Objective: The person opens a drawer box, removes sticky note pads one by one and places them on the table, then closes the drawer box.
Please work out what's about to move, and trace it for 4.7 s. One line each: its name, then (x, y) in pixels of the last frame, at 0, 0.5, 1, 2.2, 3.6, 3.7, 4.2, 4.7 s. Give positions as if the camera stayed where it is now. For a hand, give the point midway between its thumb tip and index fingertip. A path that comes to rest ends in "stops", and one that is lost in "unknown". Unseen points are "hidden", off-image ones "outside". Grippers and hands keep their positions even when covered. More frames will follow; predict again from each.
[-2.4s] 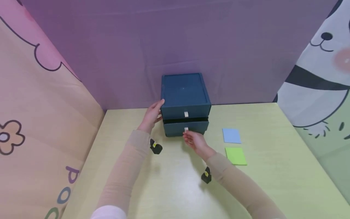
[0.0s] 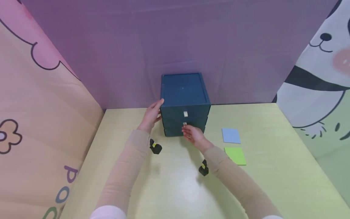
right hand: (183, 126) (187, 129) (190, 135) (184, 135) (186, 137) stops

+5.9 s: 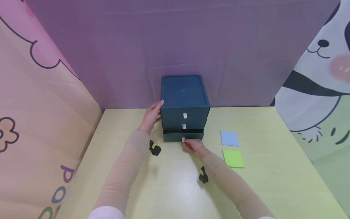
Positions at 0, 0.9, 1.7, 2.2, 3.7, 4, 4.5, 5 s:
dark blue drawer with white tab: (183, 136) (184, 137) (184, 138) (184, 139) (185, 143) (185, 144) (185, 146) (186, 147)
right hand: (185, 140) (185, 142) (185, 145) (185, 148) (185, 156) (186, 157) (187, 161) (187, 165)

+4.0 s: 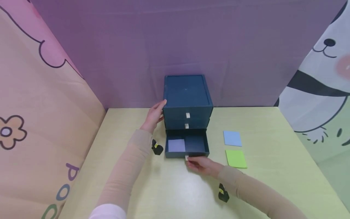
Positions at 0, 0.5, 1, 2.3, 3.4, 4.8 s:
dark blue drawer with white tab: (187, 144) (187, 146) (188, 148) (188, 153) stops
right hand: (188, 158) (189, 162) (189, 166) (190, 176) (184, 157) (181, 154)

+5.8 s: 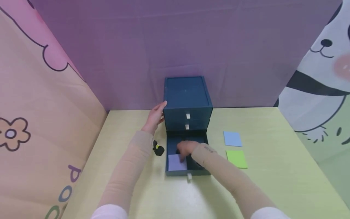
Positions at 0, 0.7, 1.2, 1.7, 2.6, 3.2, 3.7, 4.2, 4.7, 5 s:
purple sticky note pad: (177, 162) (178, 161) (181, 152) (190, 142) (235, 135) (254, 140) stops
right hand: (181, 159) (182, 154) (185, 147) (194, 137) (240, 130) (261, 137) (263, 136) (262, 135) (263, 138) (265, 134)

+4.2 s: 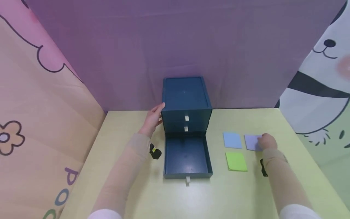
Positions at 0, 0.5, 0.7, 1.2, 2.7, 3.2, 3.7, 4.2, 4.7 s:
right hand: (262, 137) (264, 140) (265, 136) (247, 127) (197, 177) (193, 188) (189, 185) stops

